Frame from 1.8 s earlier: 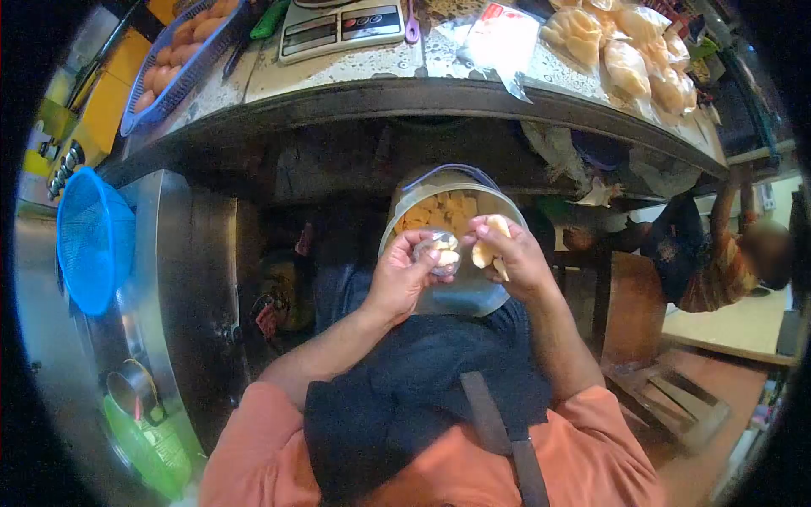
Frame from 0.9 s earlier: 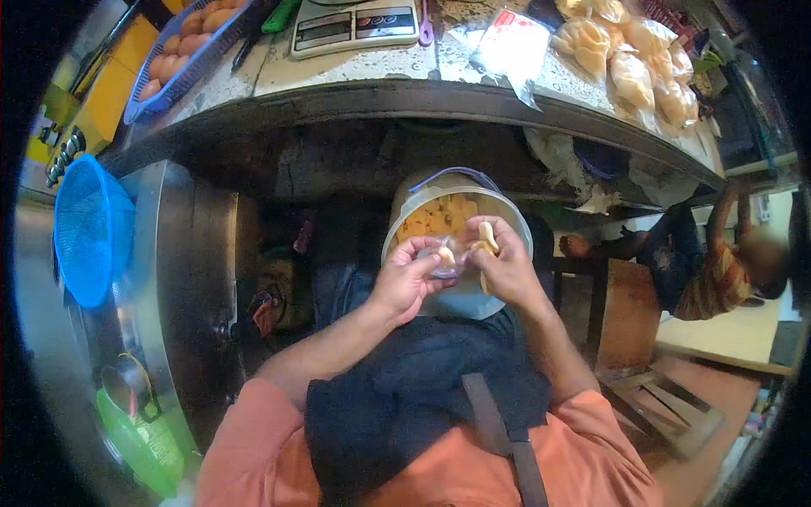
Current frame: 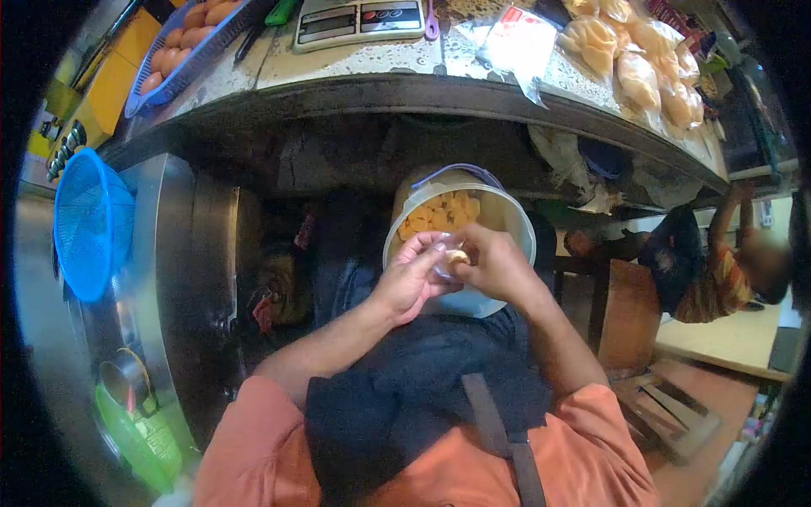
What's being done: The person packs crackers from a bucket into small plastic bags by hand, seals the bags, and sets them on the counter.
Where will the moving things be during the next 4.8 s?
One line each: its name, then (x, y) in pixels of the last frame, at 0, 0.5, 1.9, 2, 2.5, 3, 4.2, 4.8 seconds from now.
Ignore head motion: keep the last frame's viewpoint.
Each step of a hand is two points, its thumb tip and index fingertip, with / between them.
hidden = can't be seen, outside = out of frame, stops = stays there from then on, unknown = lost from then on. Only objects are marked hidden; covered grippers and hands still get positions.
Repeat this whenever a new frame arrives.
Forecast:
small clear plastic bag of crackers: (446, 260) (449, 261) (424, 286) (424, 287) (428, 285) (429, 288) (428, 280) (453, 244)
handful of pale yellow crackers: (456, 259) (478, 256) hidden hidden hidden hidden hidden hidden
left hand: (438, 244)/(444, 238) (430, 241)/(442, 237) (425, 291)/(424, 283) (425, 293)/(424, 283) (431, 284)/(429, 278) (430, 284)/(429, 281) (414, 275)/(421, 261) (447, 239)/(447, 222)
right hand: (459, 264)/(459, 247) (470, 222)/(463, 218) (407, 208)/(405, 214) (406, 207)/(407, 210) (416, 215)/(422, 210) (605, 401)/(590, 395) (428, 267)/(431, 252) (481, 259)/(485, 248)

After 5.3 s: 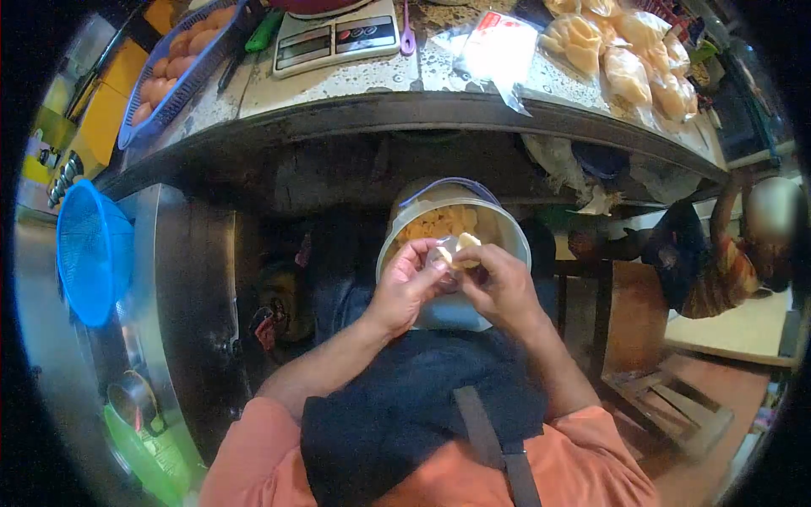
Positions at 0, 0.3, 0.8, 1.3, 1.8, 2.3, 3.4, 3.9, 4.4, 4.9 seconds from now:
small clear plastic bag of crackers: (442, 261) (439, 267) (430, 287) (415, 309) (410, 301) (447, 261) (437, 266) stops
left hand: (442, 260)/(440, 246) (436, 260)/(434, 250) (442, 293)/(441, 272) (422, 311)/(422, 292) (399, 284)/(399, 285) (433, 253)/(440, 242) (436, 266)/(427, 253) (430, 255)/(438, 248) (430, 261)/(441, 251) (434, 266)/(439, 250)
right hand: (462, 280)/(462, 259) (462, 278)/(463, 260) (446, 298)/(442, 279) (450, 241)/(452, 228) (437, 269)/(434, 255) (488, 262)/(471, 265) (494, 240)/(474, 240) (493, 244)/(467, 238) (485, 255)/(476, 239) (477, 256)/(481, 239)

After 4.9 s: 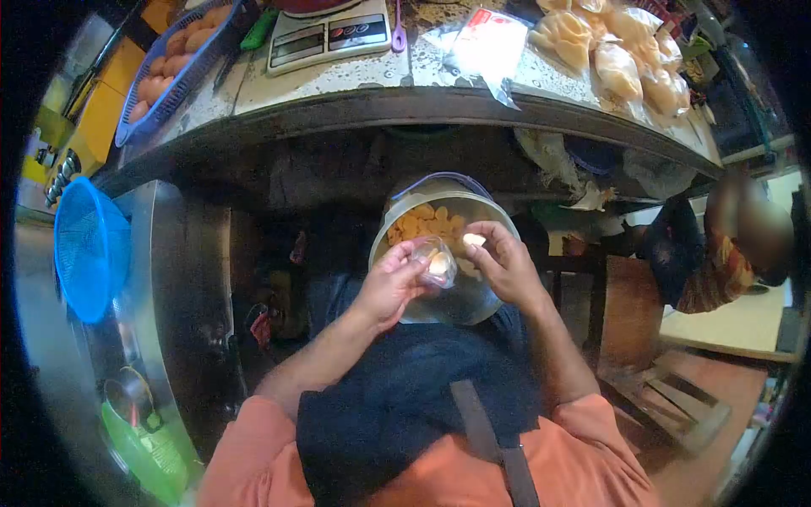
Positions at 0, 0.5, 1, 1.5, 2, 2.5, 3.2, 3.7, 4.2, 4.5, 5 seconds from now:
small clear plastic bag of crackers: (435, 262) (444, 302) (447, 283) (431, 261) (434, 283) (432, 267) (470, 232) (457, 216) (427, 179) (431, 187) (406, 189)
handful of pale yellow crackers: (473, 242) (602, 498) hidden hidden hidden hidden hidden hidden hidden hidden hidden
left hand: (425, 259)/(431, 243) (451, 301)/(450, 301) (437, 273)/(440, 273) (417, 244)/(417, 209) (447, 304)/(459, 268) (454, 308)/(480, 262) (441, 290)/(466, 265) (411, 249)/(437, 186) (480, 220)/(480, 194) (466, 246)/(493, 228) (461, 248)/(486, 224)
right hand: (469, 249)/(472, 232) outside outside/(608, 480) (462, 294)/(455, 268) (455, 274)/(462, 249) (442, 286)/(449, 253) (442, 322)/(403, 296) (508, 219)/(509, 210) (454, 234)/(450, 214) (441, 269)/(429, 266) (467, 229)/(445, 248)

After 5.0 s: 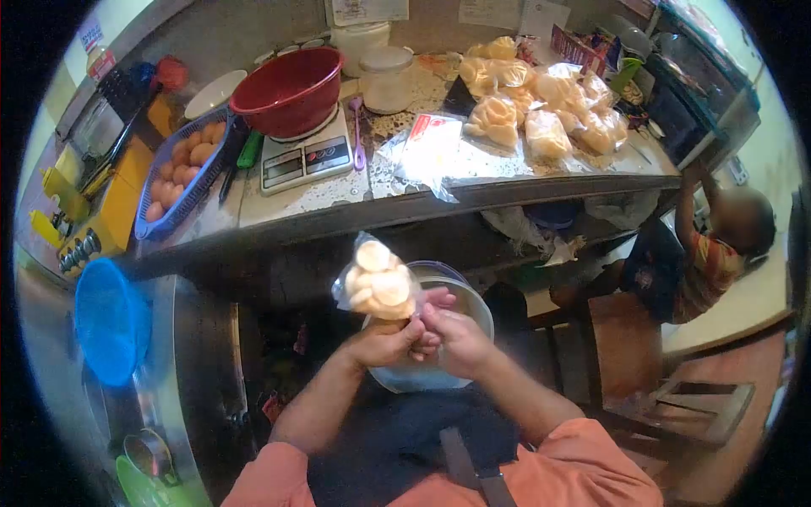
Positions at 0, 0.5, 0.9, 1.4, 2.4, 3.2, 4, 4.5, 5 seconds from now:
small clear plastic bag of crackers: (376, 281) (404, 260) (399, 263) (420, 313) (437, 358) (429, 359) (401, 339) (397, 326) (387, 325)
left hand: (422, 321)/(446, 300) (419, 303)/(437, 308) (412, 301)/(429, 319) (430, 370)/(426, 350) (421, 342)/(422, 339) (418, 341)/(414, 341) (388, 319)/(380, 322) (385, 316)/(382, 317) (369, 317)/(366, 302)
right hand: (429, 306)/(414, 323) (448, 333)/(436, 319) (447, 338)/(445, 326) (441, 359)/(438, 345) (441, 338)/(443, 322) (437, 347)/(443, 340) (402, 338)/(405, 330) (413, 340)/(410, 334) (433, 326)/(432, 320)

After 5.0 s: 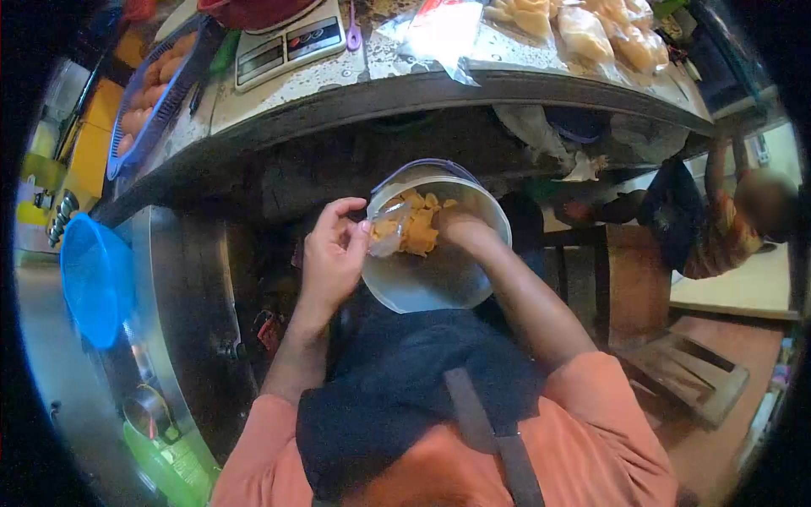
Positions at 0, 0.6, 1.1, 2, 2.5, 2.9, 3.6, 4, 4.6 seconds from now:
small clear plastic bag of crackers: (387, 234) (395, 245) (394, 241) (421, 226) (427, 234) (396, 257) (368, 197) (367, 187) (368, 166)
left hand: (366, 225)/(362, 207) (376, 246)/(368, 219) (378, 242)/(375, 215) (383, 225)/(383, 153) (438, 196)/(453, 190) (430, 235)/(439, 214) (438, 256)/(427, 203) (399, 239)/(446, 219) (384, 222)/(425, 224)
right hand: (441, 235)/(439, 228) (405, 238)/(411, 235) (433, 230)/(439, 216) (401, 217)/(405, 201) (408, 122)/(418, 112) (431, 237)/(375, 180) (413, 216)/(410, 195) (397, 256)/(397, 253) (414, 223)/(392, 230)

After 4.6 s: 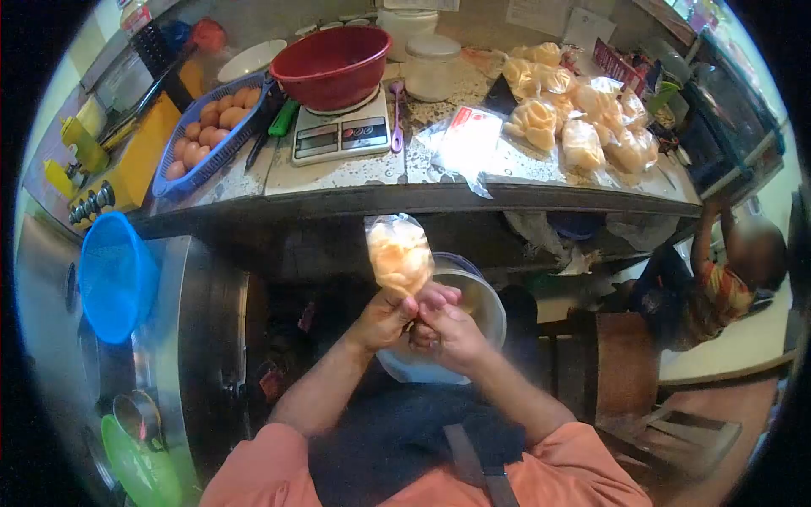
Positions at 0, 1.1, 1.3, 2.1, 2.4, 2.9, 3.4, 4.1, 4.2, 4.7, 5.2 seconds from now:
small clear plastic bag of crackers: (399, 255) (436, 322) (441, 325) (439, 334) (438, 343) (451, 343) (444, 342) (443, 358) (445, 359) (629, 56) (592, 44)
left hand: (409, 301)/(439, 306) (439, 315)/(436, 315) (441, 321)/(437, 318) (436, 314)/(437, 306) (436, 324)/(438, 314) (445, 319)/(443, 316) (439, 313)/(436, 309) (429, 319)/(422, 316) (426, 315)/(419, 310) outside (527, 426)/(566, 311)
right hand: (429, 305)/(410, 308) (446, 325)/(448, 310) (448, 333)/(452, 318) (444, 312)/(440, 309) (447, 328)/(452, 320) (455, 314)/(449, 315) (454, 316)/(450, 305) (443, 332)/(433, 327) (441, 337)/(436, 331) (631, 51)/(628, 45) (473, 200)/(487, 172)

